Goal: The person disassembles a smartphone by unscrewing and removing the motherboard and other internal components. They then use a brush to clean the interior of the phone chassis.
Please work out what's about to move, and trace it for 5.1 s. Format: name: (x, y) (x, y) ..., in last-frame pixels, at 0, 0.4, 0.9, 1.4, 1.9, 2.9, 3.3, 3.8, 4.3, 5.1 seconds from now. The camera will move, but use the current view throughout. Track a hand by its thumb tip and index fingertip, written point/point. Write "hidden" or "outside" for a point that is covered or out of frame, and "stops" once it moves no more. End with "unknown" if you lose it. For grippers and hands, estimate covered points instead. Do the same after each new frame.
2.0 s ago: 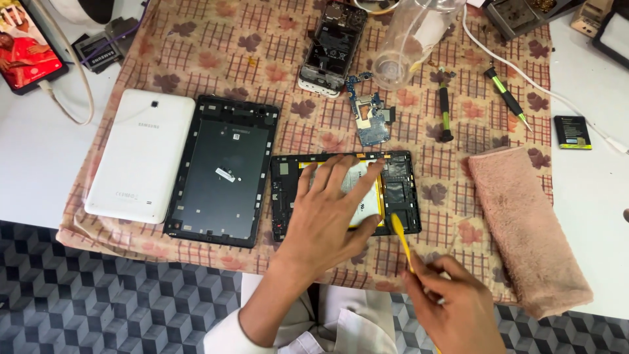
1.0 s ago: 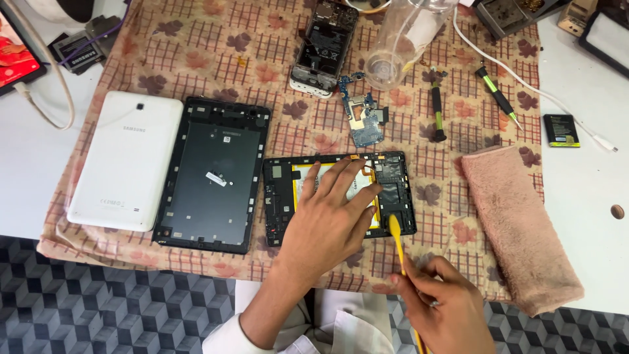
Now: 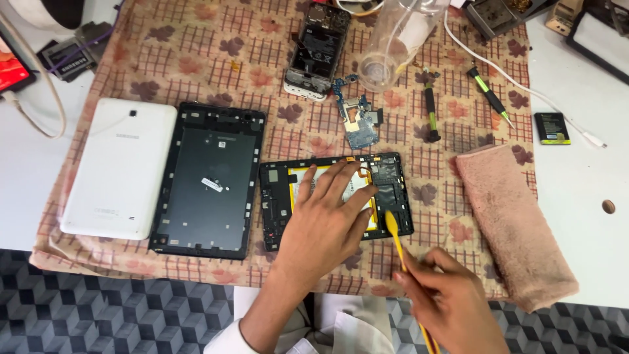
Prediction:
yellow toothbrush: (406, 273) (418, 275) (405, 272) (408, 270) (404, 272) (404, 238) (408, 244) (411, 274) (403, 266) (422, 278)
right hand: (398, 280)/(392, 257) (406, 279)/(404, 256) (401, 276)/(401, 255) (405, 273)/(410, 254) (400, 277)/(397, 257) (395, 239)/(397, 224) (391, 235)/(394, 219) (401, 281)/(402, 260) (398, 271)/(399, 249) (415, 285)/(417, 259)

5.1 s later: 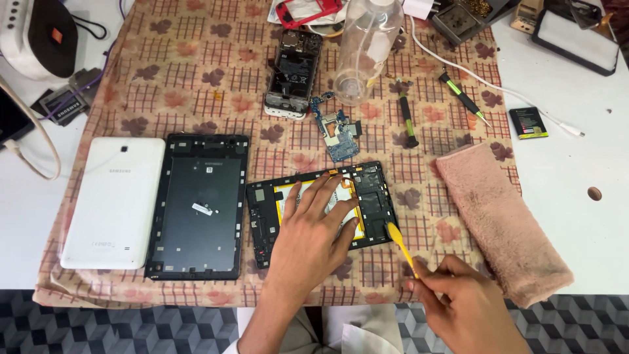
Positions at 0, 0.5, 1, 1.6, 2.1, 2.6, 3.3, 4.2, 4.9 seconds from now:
yellow toothbrush: (418, 280) (419, 272) (412, 252) (414, 240) (415, 239) (429, 274) (419, 261) (412, 245) (420, 265)
right hand: (412, 288)/(411, 262) (406, 268)/(396, 250) (400, 250)/(408, 235) (405, 239)/(408, 226) (403, 237)/(408, 229) (420, 279)/(419, 257) (412, 268)/(412, 252) (412, 248)/(412, 228) (412, 272)/(409, 253)

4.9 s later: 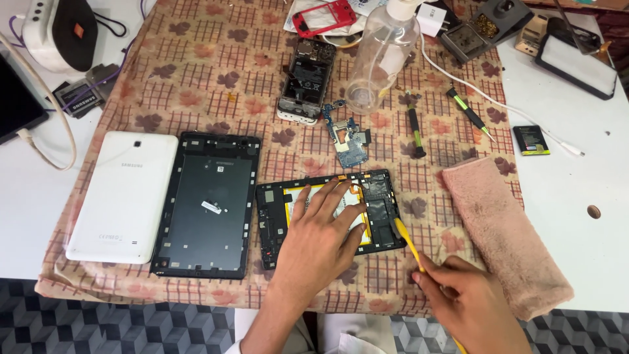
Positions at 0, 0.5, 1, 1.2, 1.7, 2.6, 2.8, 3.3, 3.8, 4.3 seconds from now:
yellow toothbrush: (425, 275) (397, 239) (399, 236) (390, 220) (391, 225) (398, 231) (394, 223) (397, 227) stops
right hand: (417, 282)/(414, 264) (388, 245)/(387, 229) (393, 240)/(395, 227) (385, 217)/(388, 214) (386, 227)/(384, 212) (388, 229)/(390, 221) (393, 229)/(393, 219) (390, 235)/(390, 226) (392, 228)/(394, 221) (393, 231)/(400, 227)

